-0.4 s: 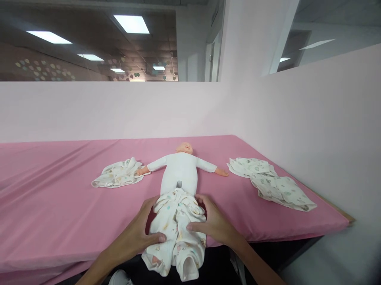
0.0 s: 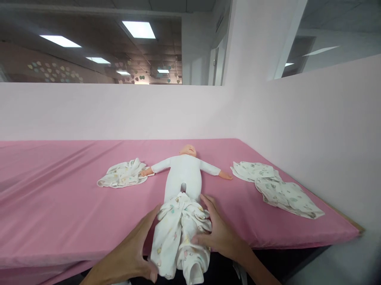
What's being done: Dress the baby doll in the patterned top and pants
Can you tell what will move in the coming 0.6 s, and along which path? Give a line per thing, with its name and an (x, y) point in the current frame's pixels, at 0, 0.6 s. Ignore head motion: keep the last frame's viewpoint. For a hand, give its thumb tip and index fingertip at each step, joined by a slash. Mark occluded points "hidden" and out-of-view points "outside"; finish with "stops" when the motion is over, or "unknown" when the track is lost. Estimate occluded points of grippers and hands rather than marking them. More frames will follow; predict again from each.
right hand: (194, 238)/(200, 196) (192, 277)/(198, 205)

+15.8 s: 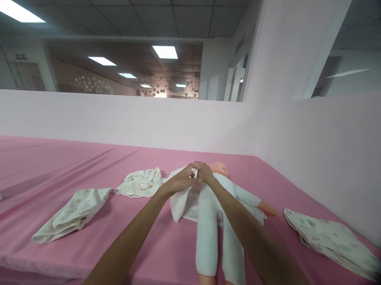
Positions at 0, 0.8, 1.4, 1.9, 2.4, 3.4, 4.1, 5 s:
white top with green print: (187, 198) (191, 197) (238, 210) (238, 212) (238, 212) hidden (246, 212) (247, 213)
left hand: (199, 179)/(199, 169) (153, 184)/(157, 177) (240, 185)/(245, 180) (238, 192)/(239, 184) (241, 193)/(242, 185) (270, 191)/(265, 184) (264, 202)/(255, 197) (241, 197)/(240, 197)
right hand: (196, 171)/(193, 168) (217, 181)/(214, 183) (263, 214)/(264, 219) (278, 207)/(277, 211) (292, 201)/(290, 201) unknown

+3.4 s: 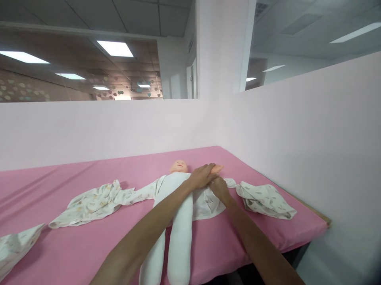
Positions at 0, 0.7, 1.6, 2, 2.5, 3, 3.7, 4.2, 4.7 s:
white top with green print: hidden (208, 197) (202, 198) (196, 195) (180, 195) (178, 198) (176, 196) stops
left hand: (219, 173)/(217, 168) (217, 184)/(212, 182) (199, 185)/(199, 185) (164, 185)/(160, 191) (163, 177)/(161, 183) (173, 182)/(168, 178) (172, 172)/(173, 176) (176, 173)/(175, 179) (173, 173)/(171, 180)

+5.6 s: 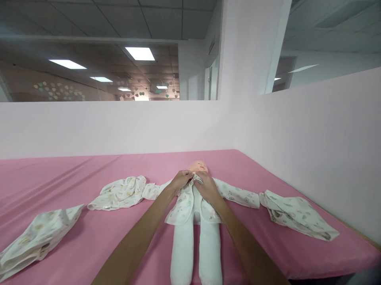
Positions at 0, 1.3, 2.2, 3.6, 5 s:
white top with green print: (196, 199) (195, 197) (197, 197) (197, 190) (196, 191)
left hand: (195, 175)/(195, 177) (185, 186)/(188, 184) (194, 184)/(194, 187) (191, 204)/(194, 201) (189, 202)/(193, 206)
right hand: (197, 180)/(193, 175) (203, 182)/(202, 185) (201, 180)/(198, 179) (211, 199)/(206, 188) (200, 202)/(195, 200)

